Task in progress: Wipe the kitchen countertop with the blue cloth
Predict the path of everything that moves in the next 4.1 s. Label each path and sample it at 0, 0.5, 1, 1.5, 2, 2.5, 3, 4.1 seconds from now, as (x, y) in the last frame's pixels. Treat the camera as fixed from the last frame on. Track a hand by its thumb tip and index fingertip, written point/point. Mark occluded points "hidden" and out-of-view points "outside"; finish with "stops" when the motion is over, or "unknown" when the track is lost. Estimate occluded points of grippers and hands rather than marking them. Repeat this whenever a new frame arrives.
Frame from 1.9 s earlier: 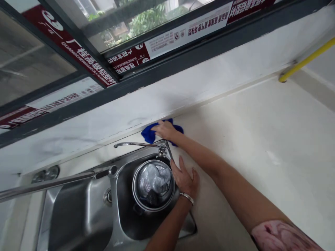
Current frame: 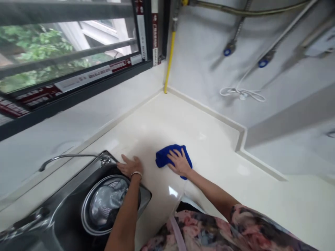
blue cloth: (174, 158) (246, 211) (248, 204) (202, 160) (193, 173) (217, 164) hidden (220, 131)
left hand: (135, 156)/(123, 156) (137, 155)/(125, 155) (145, 155)/(140, 148) stops
right hand: (168, 164)/(166, 155) (238, 209)/(241, 199) (239, 194)/(247, 192) (194, 161)/(198, 153) (201, 166)/(203, 159) (233, 146)/(229, 152) unknown

